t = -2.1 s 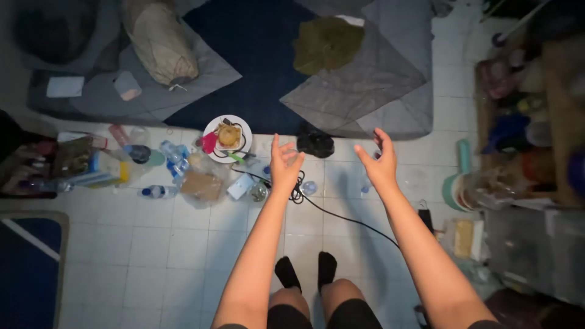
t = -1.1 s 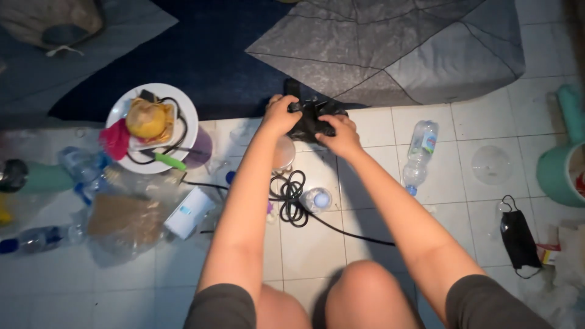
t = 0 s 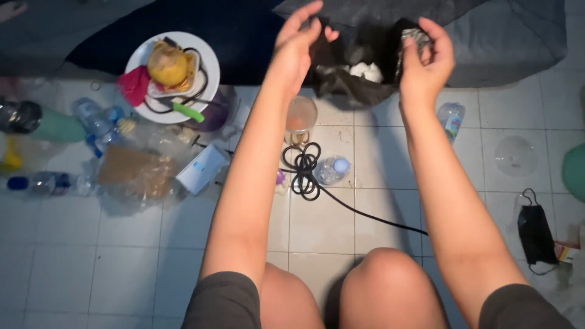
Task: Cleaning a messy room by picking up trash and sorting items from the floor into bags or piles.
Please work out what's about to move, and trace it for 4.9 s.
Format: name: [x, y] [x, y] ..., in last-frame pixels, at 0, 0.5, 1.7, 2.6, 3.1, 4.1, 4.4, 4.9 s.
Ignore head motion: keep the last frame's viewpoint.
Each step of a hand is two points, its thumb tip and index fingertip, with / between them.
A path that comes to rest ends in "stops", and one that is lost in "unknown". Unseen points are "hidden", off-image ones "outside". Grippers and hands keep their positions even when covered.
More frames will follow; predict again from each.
black plastic bag: [358, 69] [263, 98] [91, 265] [80, 244] [88, 186] [81, 176] [84, 179] [97, 204]
yellow fruit: [168, 67] [168, 67] [168, 67] [168, 67] [168, 67] [147, 61] [105, 87] [121, 166]
left hand: [317, 21]/[321, 5] [192, 55]/[186, 47] [39, 289]/outside [14, 254]/outside [28, 206]/outside [53, 183]/[10, 166] [52, 187]/[8, 169] [63, 195]/[18, 169]
right hand: [407, 39]/[421, 21] [315, 45]/outside [139, 226]/[116, 193] [114, 196]/[108, 158] [119, 122]/[103, 99] [119, 86]/[131, 45] [81, 121]/[66, 80] [95, 191]/[87, 166]

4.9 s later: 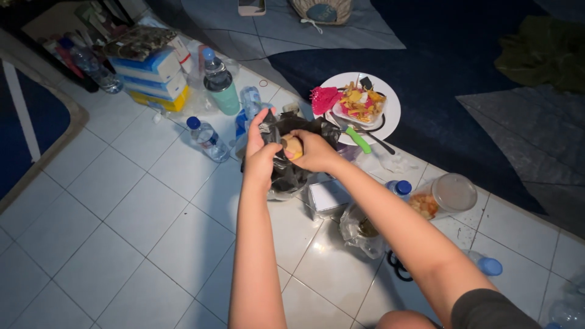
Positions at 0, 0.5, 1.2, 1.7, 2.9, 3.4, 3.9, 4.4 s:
black plastic bag: [291, 169] [299, 163] [302, 161] [302, 159] [288, 169] [288, 165] [279, 175] [287, 174]
white plate: [360, 109] [360, 109] [360, 109] [360, 109] [360, 109] [360, 109] [360, 109] [349, 113]
small white tray of fruit peels: [361, 104] [361, 104] [360, 102] [346, 101] hidden hidden hidden hidden
left hand: [278, 146]/[268, 108] [286, 147]/[274, 107] [285, 145]/[271, 107] [284, 144]/[271, 108] [267, 151]/[251, 117] [270, 150]/[254, 116] stops
right hand: [283, 156]/[288, 133] [372, 97]/[386, 89] [375, 109]/[390, 106] [366, 108]/[374, 97] [331, 121]/[325, 116] [330, 106]/[327, 99] [291, 162]/[287, 162] [385, 123]/[405, 115]

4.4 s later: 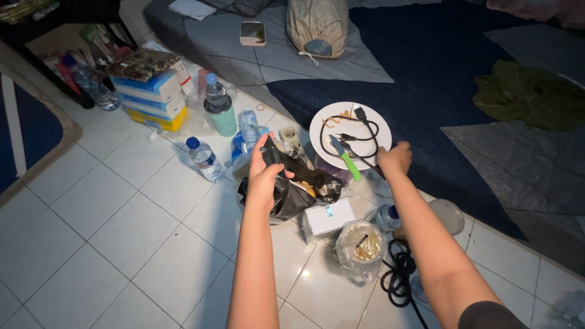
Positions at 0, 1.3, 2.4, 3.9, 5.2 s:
black plastic bag: [294, 189] [271, 176] [137, 275] stops
white plate: [350, 136] [339, 128] [191, 218] [199, 235] [199, 235]
short black power cord: [350, 135] [337, 133] [185, 218] [204, 218] [225, 219]
green-handled knife: [346, 160] [337, 155] [205, 241] [218, 254] [227, 235]
metal spoon: [359, 157] [346, 156] [204, 235] [215, 244] [232, 235]
left hand: [280, 167]/[268, 134] [265, 156]/[244, 123] [118, 266]/[105, 239] [117, 271]/[103, 235] [117, 274]/[103, 237]
right hand: [382, 147]/[400, 141] [374, 139]/[369, 140] [228, 206]/[228, 205] [222, 235]/[228, 219] [239, 228]/[235, 226]

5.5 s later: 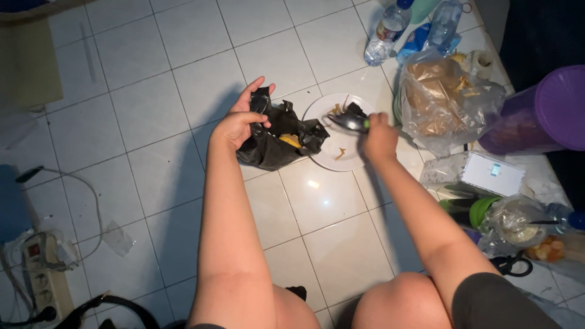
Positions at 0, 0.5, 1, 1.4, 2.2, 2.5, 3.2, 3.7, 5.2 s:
black plastic bag: [277, 137] [277, 134] [278, 134] [278, 134] [255, 158] stops
short black power cord: [352, 119] [362, 99] [358, 120] [359, 117] [356, 105] [347, 106] [356, 100] [372, 81] [353, 84]
green-handled knife: [358, 122] [385, 103] [380, 106] [381, 101] [392, 112] [385, 113] [380, 98] [371, 92] [422, 95]
metal spoon: [356, 126] [383, 109] [381, 113] [386, 128] [392, 122] [384, 123] [382, 129] [379, 79] [412, 71]
left hand: [264, 120]/[264, 78] [263, 117]/[263, 78] [263, 116]/[261, 77] [265, 115]/[265, 77] [320, 77]/[333, 76] [320, 91]/[323, 87] [345, 126]/[347, 104] [376, 87]/[383, 85] [358, 71]/[363, 62]
right hand: [371, 133]/[368, 120] [375, 103]/[382, 105] [368, 111]/[374, 119] [369, 109]/[375, 120] [387, 96]/[379, 115] [378, 99]/[373, 118] [362, 108]/[367, 117] [366, 112]/[381, 84] [393, 89]/[384, 95]

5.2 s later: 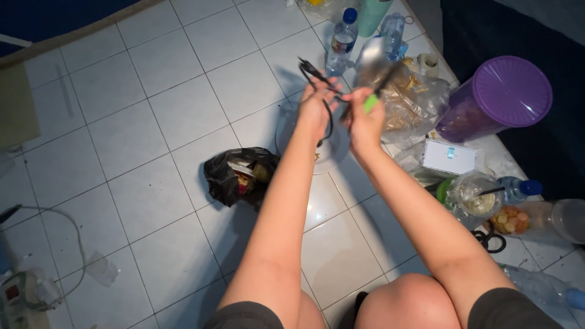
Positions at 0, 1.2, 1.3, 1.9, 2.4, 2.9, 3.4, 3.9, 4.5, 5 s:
black plastic bag: [239, 176] [239, 176] [239, 176] [239, 176] [239, 176] [239, 176] [239, 176] [239, 176] [239, 176] [258, 167]
short black power cord: [318, 91] [302, 57] [315, 51] [358, 73] [426, 84] [464, 102] [489, 85] [527, 72] [517, 83] [517, 83]
green-handled knife: [378, 93] [332, 135] [337, 122] [406, 63] [490, 68] [507, 70] [522, 73] [524, 80] [528, 85] [528, 85]
metal spoon: [366, 73] [318, 140] [329, 144] stops
left hand: [320, 80]/[324, 71] [286, 58]/[293, 53] [291, 57]/[297, 54] [328, 65]/[335, 66] [404, 63]/[408, 67] [446, 100]/[442, 104] [468, 90]/[475, 74] [502, 106]/[499, 86] [364, 93]/[363, 70] [254, 151]/[217, 135]
right hand: [352, 91]/[345, 97] [334, 122]/[316, 130] [345, 107]/[320, 117] [392, 64]/[373, 66] [472, 66]/[463, 73] [493, 85]/[512, 79] [501, 93]/[516, 86] [501, 98]/[528, 83] [424, 83]/[440, 58] [262, 152]/[273, 120]

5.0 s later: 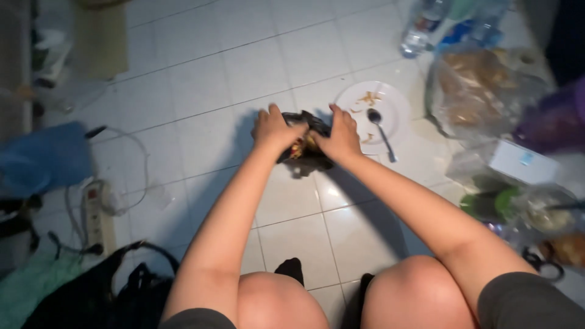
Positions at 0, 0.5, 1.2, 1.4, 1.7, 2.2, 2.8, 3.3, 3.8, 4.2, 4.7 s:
black plastic bag: [304, 144] [304, 134] [302, 131] [304, 129] [304, 130] [303, 132] [307, 127] [309, 127] [303, 135] stops
white plate: [371, 113] [371, 113] [371, 113] [371, 113] [371, 113] [371, 113] [366, 117] [384, 64] [337, 72] [312, 78] [304, 82]
metal spoon: [381, 133] [362, 129] [390, 109] [375, 112] [368, 117] [391, 121] [414, 112] [458, 64] [409, 49] [359, 61] [336, 89]
white tissue with peel scraps: [366, 126] [366, 126] [366, 126] [357, 126] [353, 142] [353, 140] [355, 132] [361, 89] [318, 104] [302, 119] [300, 128]
left hand: [303, 128]/[272, 104] [290, 88]/[290, 91] [283, 81]/[285, 81] [283, 79]/[285, 78] [282, 79]/[283, 78] [281, 80]/[282, 78] [274, 76]/[282, 81] [267, 71]/[279, 78] [254, 73]/[269, 92] [252, 70]/[270, 88] [253, 70]/[270, 85]
right hand: [310, 130]/[330, 100] [355, 106]/[356, 104] [396, 126]/[396, 124] [387, 129]/[385, 126] [382, 137]/[380, 129] [393, 135]/[412, 129] [398, 127]/[399, 132] [426, 90]/[427, 87] [383, 84]/[386, 80] [354, 91]/[360, 88] [344, 106]/[347, 93]

